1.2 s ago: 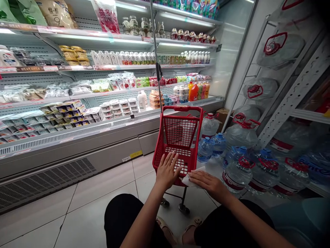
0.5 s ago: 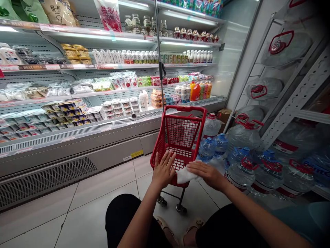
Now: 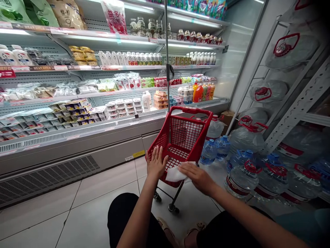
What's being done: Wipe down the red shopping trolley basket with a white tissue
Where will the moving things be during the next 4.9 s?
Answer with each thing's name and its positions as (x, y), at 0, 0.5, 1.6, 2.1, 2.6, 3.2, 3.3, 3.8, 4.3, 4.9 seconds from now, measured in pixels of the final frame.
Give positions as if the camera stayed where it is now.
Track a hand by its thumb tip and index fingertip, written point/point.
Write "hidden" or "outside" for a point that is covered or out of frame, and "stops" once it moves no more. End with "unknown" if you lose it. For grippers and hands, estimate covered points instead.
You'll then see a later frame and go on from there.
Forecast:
white tissue: (177, 173) (184, 153) (183, 153) (217, 136) (201, 145) (203, 146) (213, 140) (202, 152) (202, 146) (197, 146)
left hand: (168, 157)/(163, 146) (163, 158)/(159, 149) (176, 157)/(172, 145) (176, 158)/(171, 148) (176, 158)/(171, 147) (199, 164)/(194, 147) (198, 164)/(195, 148) (199, 165)/(195, 149) (200, 165)/(195, 148) (183, 167)/(180, 151)
right hand: (192, 175)/(177, 169) (195, 155)/(184, 149) (193, 159)/(181, 150) (232, 142)/(221, 130) (216, 149)/(204, 139) (212, 149)/(200, 142) (226, 143)/(214, 134) (205, 157)/(194, 149) (213, 152)/(202, 143) (204, 152)/(193, 143)

